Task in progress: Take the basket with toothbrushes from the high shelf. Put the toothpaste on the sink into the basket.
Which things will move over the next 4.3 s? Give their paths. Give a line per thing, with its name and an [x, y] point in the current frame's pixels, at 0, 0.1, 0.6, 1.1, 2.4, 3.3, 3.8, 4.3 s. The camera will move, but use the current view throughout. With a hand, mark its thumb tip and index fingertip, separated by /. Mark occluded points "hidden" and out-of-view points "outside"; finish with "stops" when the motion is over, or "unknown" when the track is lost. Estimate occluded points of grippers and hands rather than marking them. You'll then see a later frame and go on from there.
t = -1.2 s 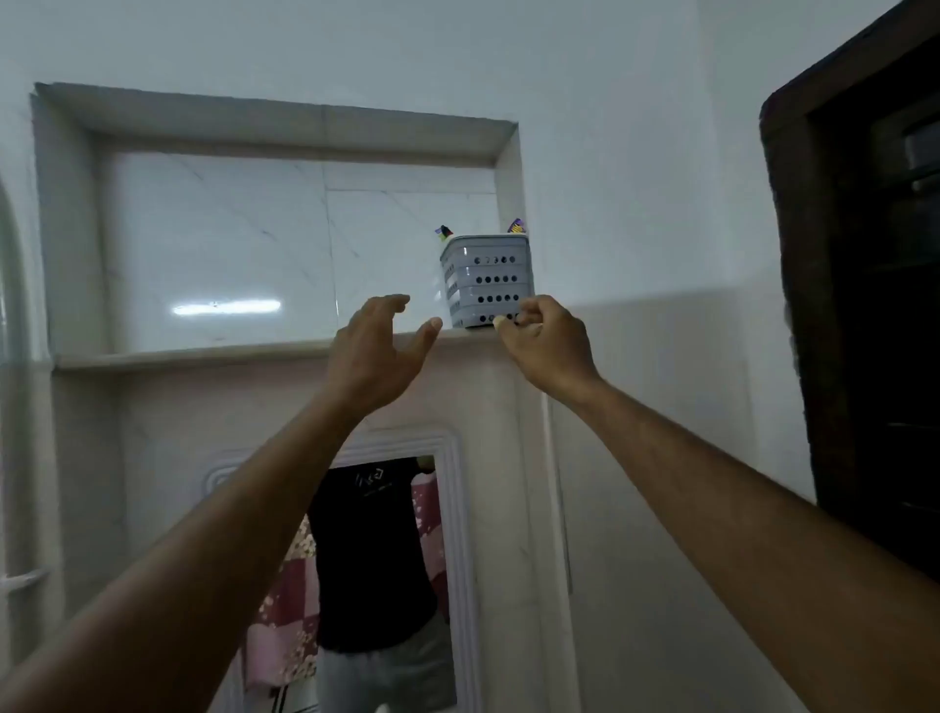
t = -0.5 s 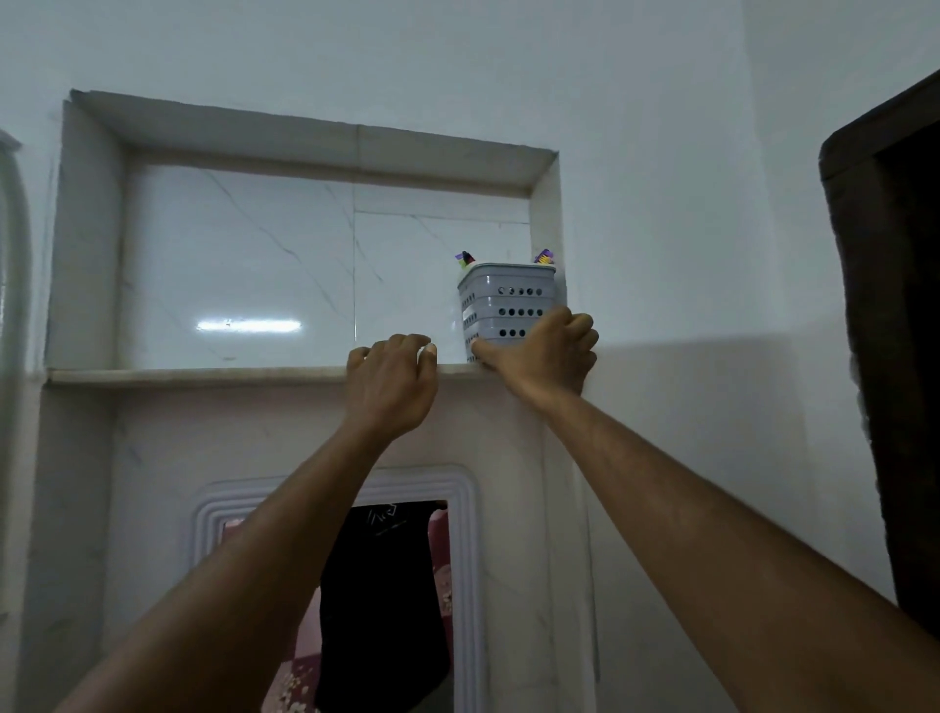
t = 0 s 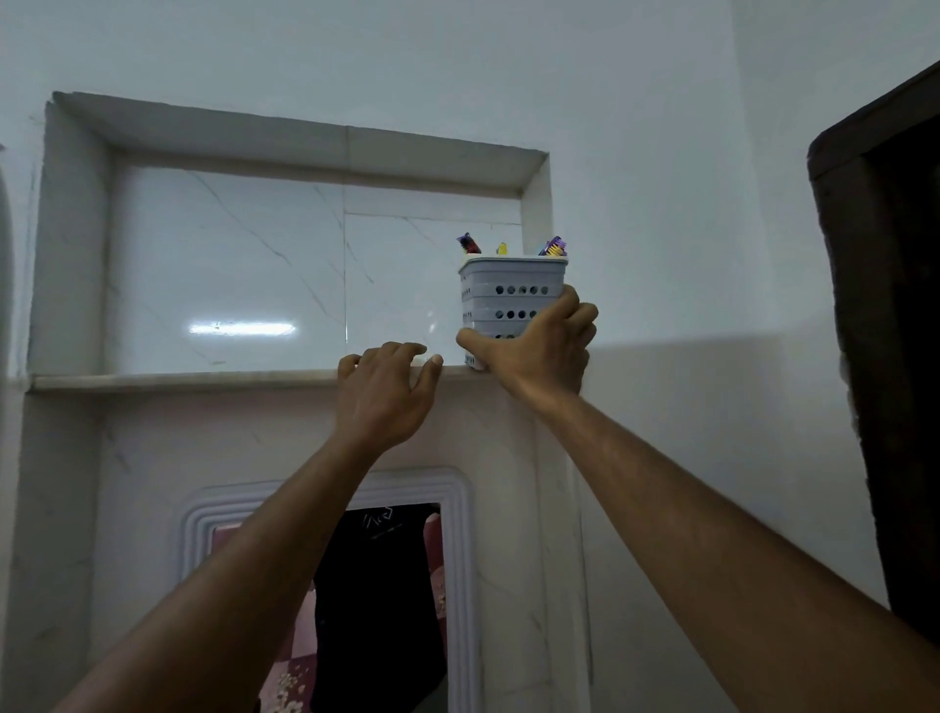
gray perforated basket with toothbrushes: [513, 307] [518, 313] [551, 402] [547, 710] outside outside outside outside
left hand: [435, 357]/[421, 350] [441, 358]/[427, 353] [458, 392]/[448, 380] outside/[415, 695] outside outside outside outside
right hand: [459, 335]/[551, 299] [461, 326]/[558, 295] [496, 417]/[589, 363] outside/[584, 655] outside outside outside outside

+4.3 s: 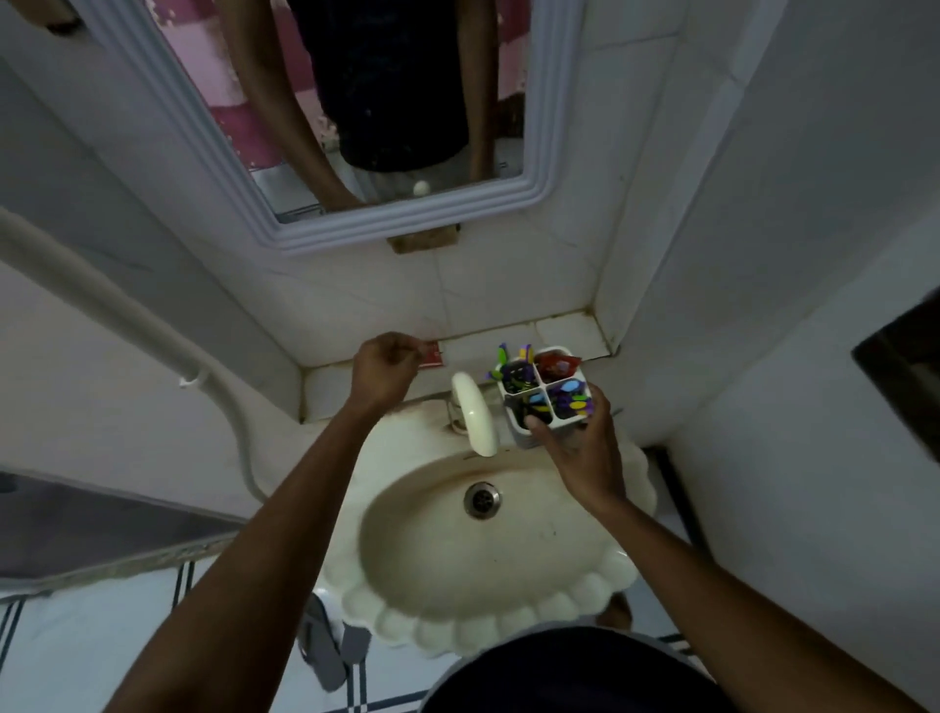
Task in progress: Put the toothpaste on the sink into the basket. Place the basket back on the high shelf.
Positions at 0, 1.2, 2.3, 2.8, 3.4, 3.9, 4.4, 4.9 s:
gray perforated basket with toothbrushes: [543, 395] [539, 394] [543, 401] [571, 383] [730, 355] hidden hidden hidden
flattened red toothpaste tube: [557, 365] [552, 367] [561, 369] [584, 329] outside hidden hidden hidden
red and purple Colgate toothpaste tube: [417, 356] [393, 301] [527, 409] [567, 369] [710, 254] hidden hidden hidden
left hand: [417, 354]/[422, 354] [391, 281]/[411, 293] [521, 386]/[517, 375] [511, 360]/[502, 350] [598, 347]/[561, 320] unknown
right hand: [529, 420]/[579, 384] [523, 420]/[574, 382] [502, 440]/[580, 386] [533, 406]/[613, 361] [703, 360]/[779, 272] unknown

